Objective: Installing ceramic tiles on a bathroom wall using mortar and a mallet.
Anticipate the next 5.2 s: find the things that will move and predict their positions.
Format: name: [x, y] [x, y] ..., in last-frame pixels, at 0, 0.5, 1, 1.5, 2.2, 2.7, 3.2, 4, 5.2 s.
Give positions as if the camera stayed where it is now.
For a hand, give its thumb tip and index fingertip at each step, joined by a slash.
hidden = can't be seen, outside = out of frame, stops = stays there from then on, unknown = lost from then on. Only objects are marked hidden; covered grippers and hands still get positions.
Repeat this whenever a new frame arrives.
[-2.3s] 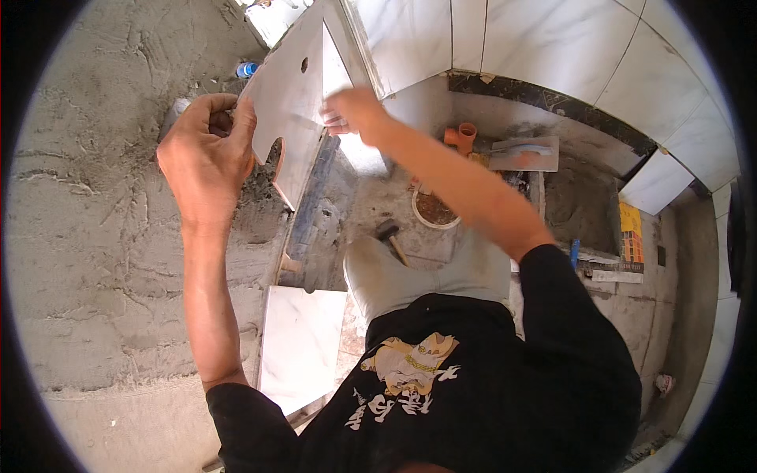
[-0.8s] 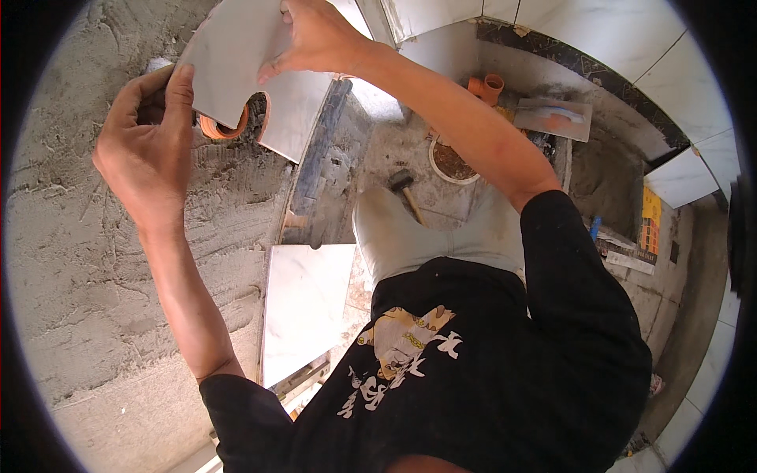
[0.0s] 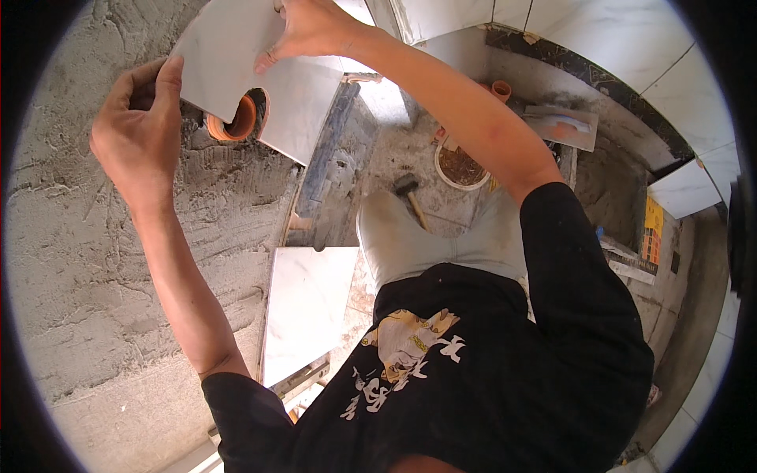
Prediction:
white ceramic tile with round hole and pipe notch: [260, 65] [257, 56] [252, 52] [253, 53] [248, 58] [245, 64] [248, 70] [249, 66] [248, 73]
left hand: [175, 60]/[162, 64] [157, 65]/[146, 73] [156, 70]/[146, 78] [151, 72]/[141, 79] [139, 84]/[132, 87] [170, 60]/[156, 38] [170, 58]/[153, 39] [154, 50]/[146, 37] [196, 45]/[189, 11]
right hand: [260, 70]/[274, 9] [246, 75]/[263, 19] [249, 84]/[273, 29] [258, 108]/[280, 51] [273, 165]/[292, 98] [277, 167]/[293, 100] [305, 139]/[317, 130] [304, 140]/[320, 137] [301, 146]/[312, 135]

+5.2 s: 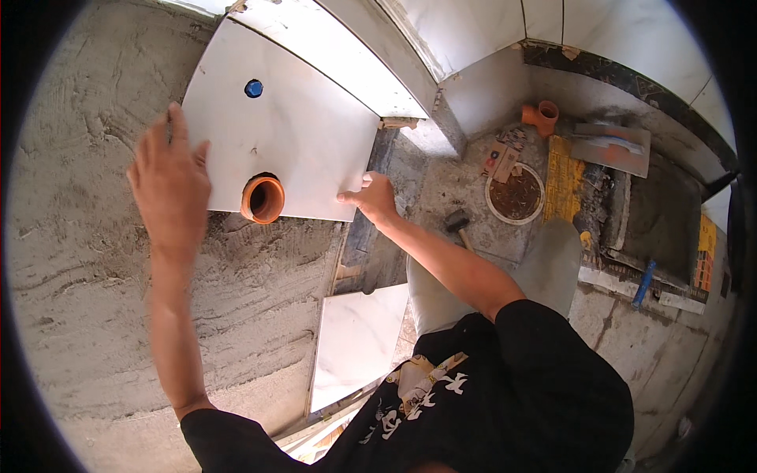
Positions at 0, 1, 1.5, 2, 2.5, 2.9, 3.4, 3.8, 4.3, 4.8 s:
white ceramic tile with round hole and pipe notch: [278, 130] [254, 162] [275, 130] [260, 134] [276, 115] [279, 110] [281, 102] [273, 125] [263, 136] [268, 139]
small cardboard spacer: hidden hidden hidden [434, 186] [247, 43] [237, 40] [250, 25] stops
left hand: [204, 142]/[186, 109] [324, 201]/[322, 153] [327, 202]/[329, 157] [318, 200]/[325, 162] [329, 179]/[323, 154] [336, 179]/[327, 154] [337, 160]/[336, 132] [332, 184]/[332, 167] [314, 210]/[308, 178] [174, 157]/[158, 166]
right hand: [342, 198]/[352, 185] [426, 177]/[430, 175] [466, 206]/[467, 204] [438, 184]/[436, 180] [268, 28]/[264, 27] [257, 23]/[252, 18] [365, 149]/[371, 133] [356, 169]/[355, 161] [349, 171]/[356, 174] [344, 173]/[357, 173]

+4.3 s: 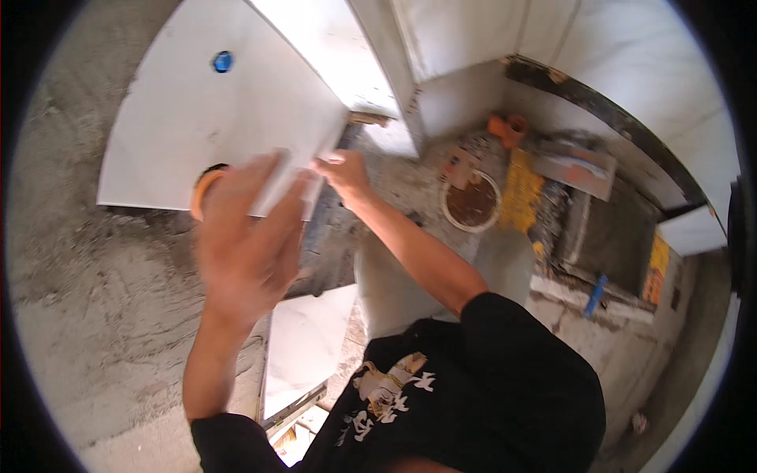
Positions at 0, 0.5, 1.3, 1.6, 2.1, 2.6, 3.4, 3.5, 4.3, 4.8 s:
white ceramic tile with round hole and pipe notch: [222, 112] [253, 108] [240, 128] [231, 140] [216, 146] [257, 149] [253, 136] [253, 134] [265, 147] [289, 163]
rubber mallet with wooden handle: [414, 220] [414, 220] [414, 220] [414, 220] [414, 220] [414, 220] [414, 220] [414, 220] [417, 231] [417, 162]
left hand: [284, 211]/[282, 173] [122, 130]/[103, 142] [111, 123]/[97, 130] [120, 113]/[102, 119] [124, 104]/[115, 132] [92, 229]/[86, 223] [300, 186]/[319, 182] [300, 187]/[314, 189] [298, 196]/[294, 206] [291, 202]/[285, 214]
right hand: [311, 162]/[319, 166] [305, 163]/[318, 164] [306, 165]/[313, 162] [307, 165]/[317, 166] [316, 177]/[322, 160] [296, 185]/[312, 160] [317, 149]/[327, 151] [320, 148]/[328, 146] [409, 232]/[407, 207] [428, 172]/[425, 155]

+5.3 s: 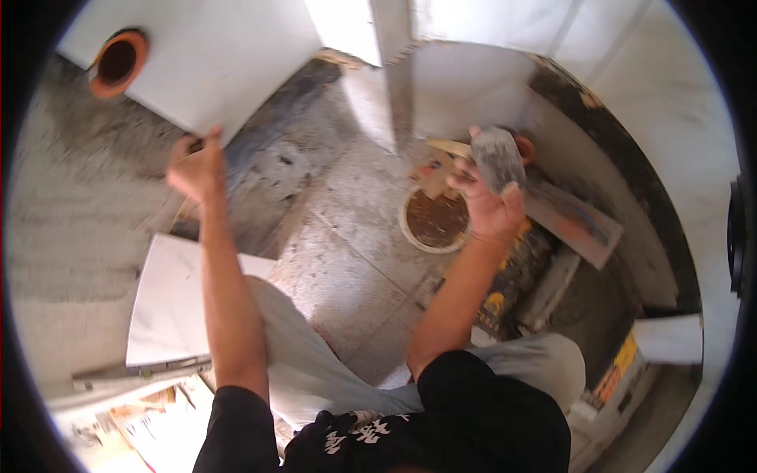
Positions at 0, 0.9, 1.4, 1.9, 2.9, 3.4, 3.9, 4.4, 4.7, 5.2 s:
rubber mallet with wooden handle: [485, 156] [356, 137] [355, 139] [317, 134] [293, 114] [292, 128] [337, 103] [311, 145] [324, 137] [363, 124]
left hand: [216, 129]/[201, 142] [217, 129]/[208, 143] [217, 129]/[207, 143] [219, 128]/[211, 140] [205, 140]/[199, 150] unknown
right hand: [503, 181]/[493, 135] [371, 152]/[403, 118] [371, 160]/[401, 118] [332, 160]/[380, 105] [301, 147]/[346, 90] [292, 165]/[338, 108] [331, 134]/[380, 93] [315, 173]/[351, 116] [332, 164]/[367, 113] [377, 138]/[396, 106]

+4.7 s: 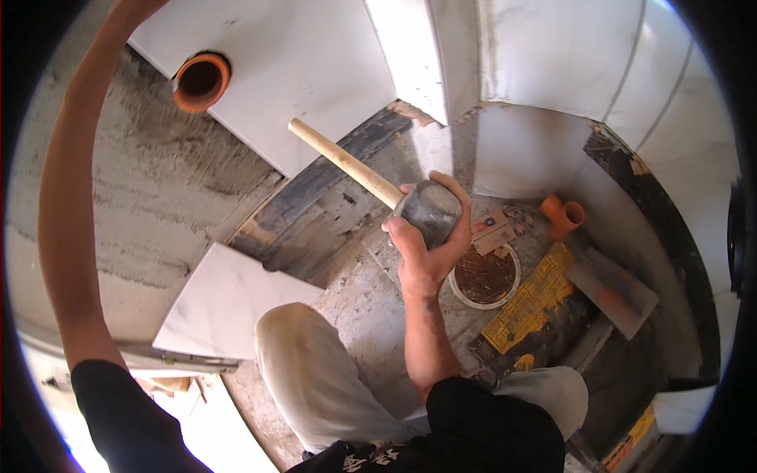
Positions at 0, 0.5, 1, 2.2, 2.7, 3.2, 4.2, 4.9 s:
rubber mallet with wooden handle: [396, 197] [428, 186] [422, 188] [429, 180] [425, 176] [424, 170] [431, 178] [431, 186]
left hand: outside outside outside outside outside [211, 116]/[185, 115] [258, 132]/[240, 143] [258, 132]/[242, 144]
right hand: [399, 219]/[436, 175] [442, 200]/[462, 169] [431, 204]/[453, 169] [436, 194]/[456, 160] [436, 190]/[457, 158] [432, 180]/[453, 151] [431, 189]/[453, 160] [421, 200]/[447, 169]

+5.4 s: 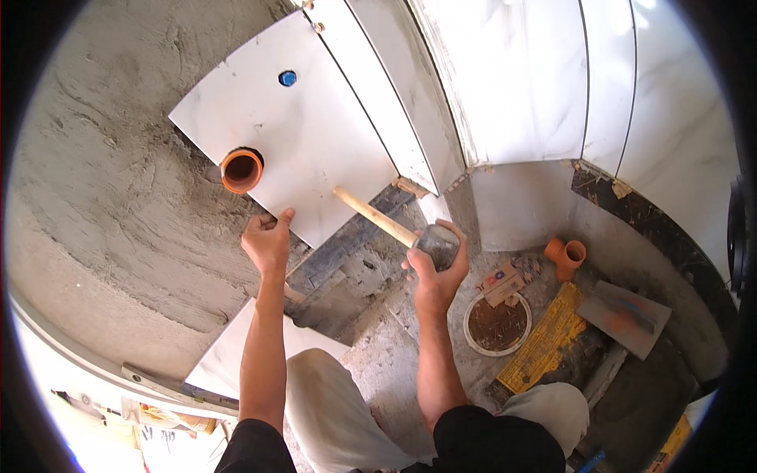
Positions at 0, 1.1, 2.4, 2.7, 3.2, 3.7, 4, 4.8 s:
rubber mallet with wooden handle: [414, 239] [401, 172] [379, 255] [380, 246] [393, 225] [409, 274] [389, 264] [390, 263]
left hand: [289, 212]/[277, 220] [262, 48]/[255, 29] [252, 49]/[244, 34] [269, 54]/[258, 35] [300, 47]/[308, 23] [280, 65]/[306, 47] [299, 57]/[306, 47] [309, 210]/[326, 205]
right hand: [414, 251]/[437, 224] [404, 189]/[438, 154] [377, 279]/[410, 232] [382, 268]/[422, 227] [406, 222]/[443, 200] [417, 278]/[452, 269] [404, 274]/[428, 269] [402, 268]/[426, 263]

